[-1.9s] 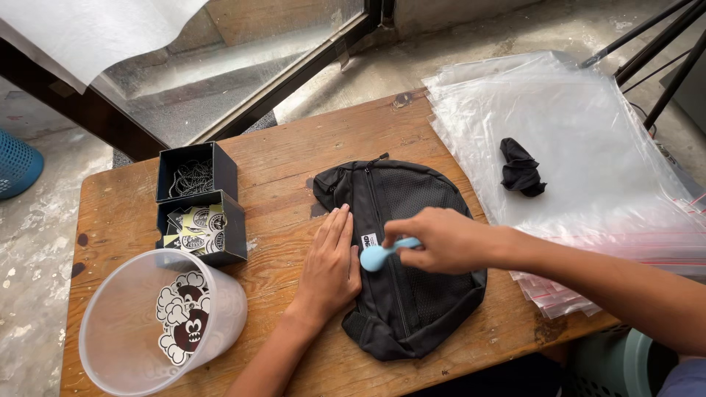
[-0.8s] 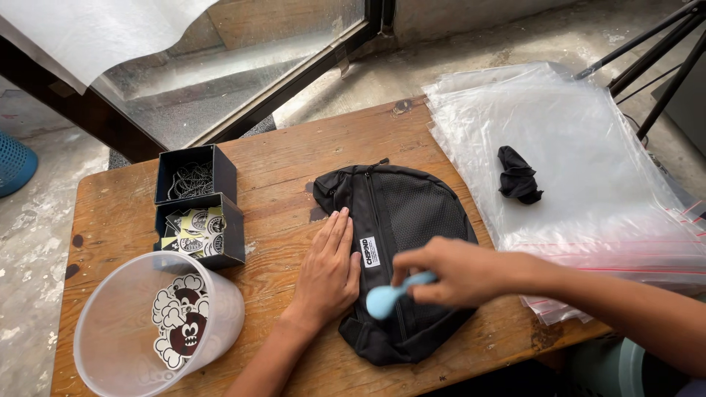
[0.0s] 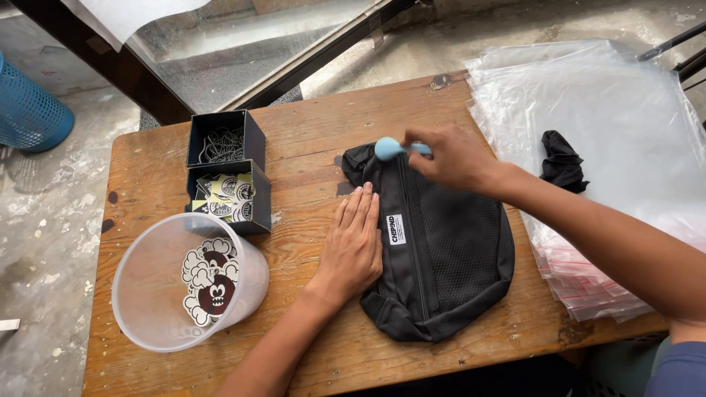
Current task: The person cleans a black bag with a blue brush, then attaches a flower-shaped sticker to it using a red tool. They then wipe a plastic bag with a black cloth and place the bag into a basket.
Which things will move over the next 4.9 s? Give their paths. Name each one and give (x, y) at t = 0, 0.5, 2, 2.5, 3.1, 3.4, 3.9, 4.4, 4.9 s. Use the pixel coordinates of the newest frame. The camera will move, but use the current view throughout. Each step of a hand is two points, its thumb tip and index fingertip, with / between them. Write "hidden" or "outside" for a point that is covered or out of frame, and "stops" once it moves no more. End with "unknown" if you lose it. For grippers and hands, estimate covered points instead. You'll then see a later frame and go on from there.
light blue brush: (397, 149) (431, 300) (512, 272) (465, 307) (436, 317) (422, 314) (403, 180) (406, 143) (512, 251)
left hand: (378, 233)/(378, 194) (379, 235)/(378, 196) (408, 249)/(398, 207) (406, 253)/(401, 209) (406, 254)/(401, 209) (398, 246)/(397, 207) (375, 243)/(378, 195) (377, 242)/(385, 210) (377, 244)/(386, 212)
right hand: (414, 156)/(405, 151) (452, 294)/(437, 287) (534, 276)/(517, 271) (481, 289)/(464, 294) (454, 306)/(439, 307) (441, 311)/(427, 305) (421, 186)/(409, 175) (425, 150)/(415, 141) (525, 259)/(525, 255)

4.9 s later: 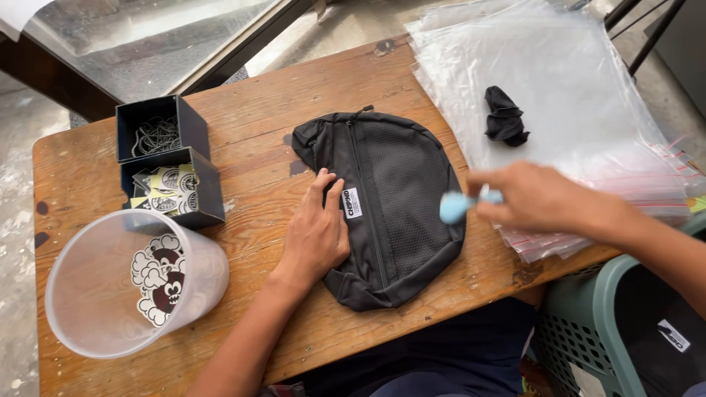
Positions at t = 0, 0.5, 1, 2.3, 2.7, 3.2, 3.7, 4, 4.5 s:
light blue brush: (464, 204) (433, 266) (522, 86) (314, 143) (325, 165) (377, 230) (347, 127) (339, 104) (446, 149)
black waist bag: (384, 207) (382, 208) (373, 136) (382, 201) stops
left hand: (336, 217)/(341, 183) (337, 215)/(342, 184) (316, 222)/(328, 196) (329, 211)/(315, 176) (318, 209)/(312, 174) (339, 210)/(318, 174) (352, 219)/(324, 174) (348, 215)/(359, 181) (355, 219)/(366, 185)
right hand: (476, 210)/(477, 206) (462, 249)/(455, 245) (471, 101)/(471, 88) (330, 145)/(323, 128) (346, 174)/(337, 163) (398, 234)/(389, 229) (368, 129)/(363, 129) (350, 104)/(350, 97) (458, 154)/(460, 146)

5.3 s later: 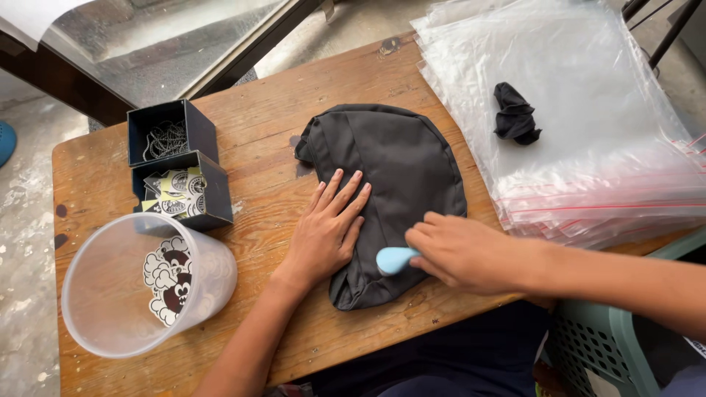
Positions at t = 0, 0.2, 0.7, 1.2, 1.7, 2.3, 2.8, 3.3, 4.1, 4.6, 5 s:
light blue brush: (399, 258) (401, 255) (431, 254) (446, 198) (452, 177) (395, 106) (456, 155) (569, 220) (520, 182) (508, 181) (496, 239)
left hand: (361, 219)/(373, 185) (363, 221)/(375, 187) (362, 223)/(374, 190) (362, 223)/(374, 190) (363, 223)/(374, 190) (362, 223)/(374, 191) (365, 225)/(378, 191) (422, 197)/(440, 177) (428, 180)/(463, 168) (444, 184)/(456, 184) (446, 184)/(459, 182)
right hand: (413, 262)/(420, 250) (417, 252)/(422, 249) (454, 236)/(448, 240) (464, 190)/(463, 180) (462, 185)/(475, 171) (407, 111)/(408, 105) (467, 162)/(468, 154) (571, 232)/(568, 227) (527, 194)/(523, 182) (516, 197)/(513, 184) (506, 242)/(497, 241)

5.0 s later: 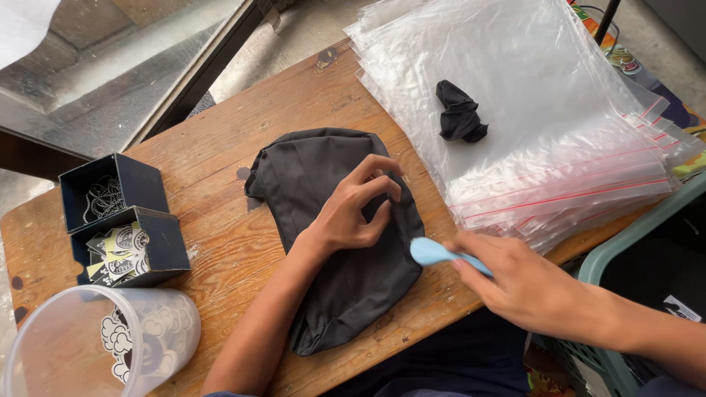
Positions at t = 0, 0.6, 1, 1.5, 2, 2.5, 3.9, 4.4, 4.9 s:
light blue brush: (447, 255) (393, 144) (390, 136) (446, 165) (377, 123) (444, 175) (263, 174) (322, 327) (253, 254)
left hand: (390, 204)/(401, 202) (381, 201)/(390, 206) (388, 201)/(405, 196) (355, 173)/(371, 141) (349, 173)/(359, 156) (350, 174)/(360, 167) (279, 251)/(259, 216) (272, 249)/(258, 216) (192, 267)/(198, 248)
right hand: (456, 259)/(449, 256) (398, 151)/(400, 145) (393, 144)/(400, 141) (452, 173)/(455, 172) (382, 128)/(387, 127) (452, 181)/(450, 174) (274, 176)/(270, 167) (339, 326)/(330, 322) (267, 274)/(271, 240)

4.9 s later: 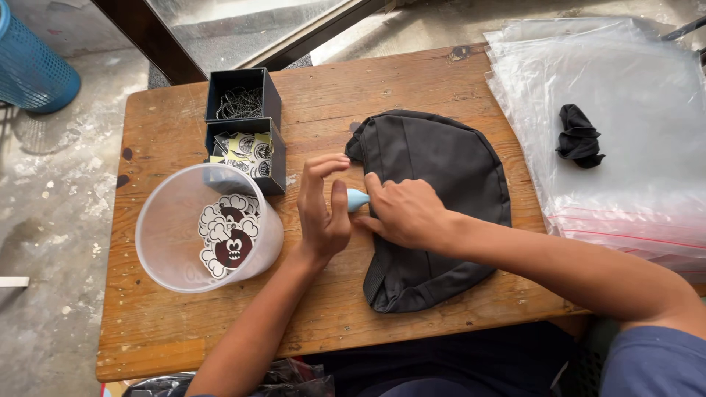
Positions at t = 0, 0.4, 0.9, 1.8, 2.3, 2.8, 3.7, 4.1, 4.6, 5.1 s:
light blue brush: (357, 198) (377, 170) (479, 134) (588, 221) (660, 187) hidden hidden hidden hidden hidden
black waist bag: (432, 207) (445, 195) (443, 208) (433, 218) stops
small metal ball chain: hidden hidden hidden hidden hidden hidden hidden hidden (205, 80) (200, 177)
left hand: (335, 181)/(347, 166) (337, 195)/(352, 185) (391, 208)/(400, 196) (416, 226)/(437, 204) (425, 230)/(442, 211) (202, 257)/(212, 241) (198, 254)/(202, 267) (202, 255)/(206, 266) (200, 257)/(208, 266) (178, 309)/(189, 271)
right hand: (364, 221)/(377, 192) (397, 192)/(408, 172) (481, 174)/(482, 164) (578, 252)/(567, 245) (648, 193)/(626, 185) (346, 169)/(345, 158) (225, 115)/(227, 127) (229, 118)/(226, 130) (199, 67)/(217, 66) (185, 206)/(196, 194)

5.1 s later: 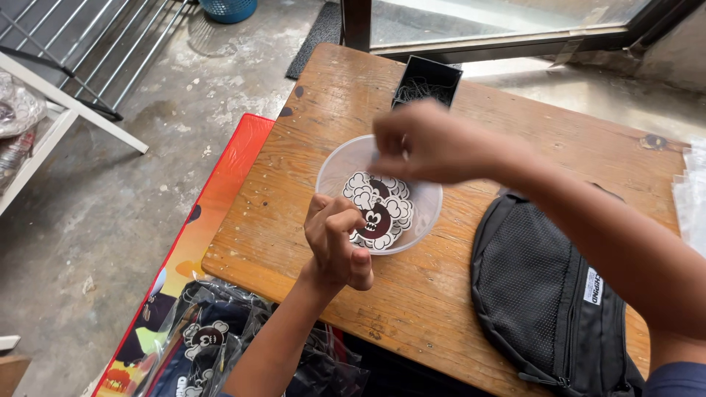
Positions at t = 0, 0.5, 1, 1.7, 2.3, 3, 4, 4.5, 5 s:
flower-shaped cartoon sticker tag: (374, 221) (373, 225) (391, 191) (667, 332) (626, 322) (612, 318) stops
small metal ball chain: (404, 149) hidden hidden hidden (663, 325) (639, 321) (642, 319) (644, 319) (648, 319)
left hand: (361, 260)/(365, 228) (359, 259)/(372, 217) (376, 230)/(363, 192) outside/(686, 331) (638, 316)/(623, 312) (630, 312)/(620, 309) (628, 310)/(620, 307) (627, 308)/(621, 306) (621, 306)/(617, 305)
right hand: (378, 168)/(388, 161) (380, 217)/(387, 202) (413, 198)/(423, 194) (681, 330)/(667, 319) (673, 326)/(657, 329) (654, 320)/(638, 321) (651, 317)/(638, 322) (650, 322)/(632, 307) (661, 323)/(656, 308)

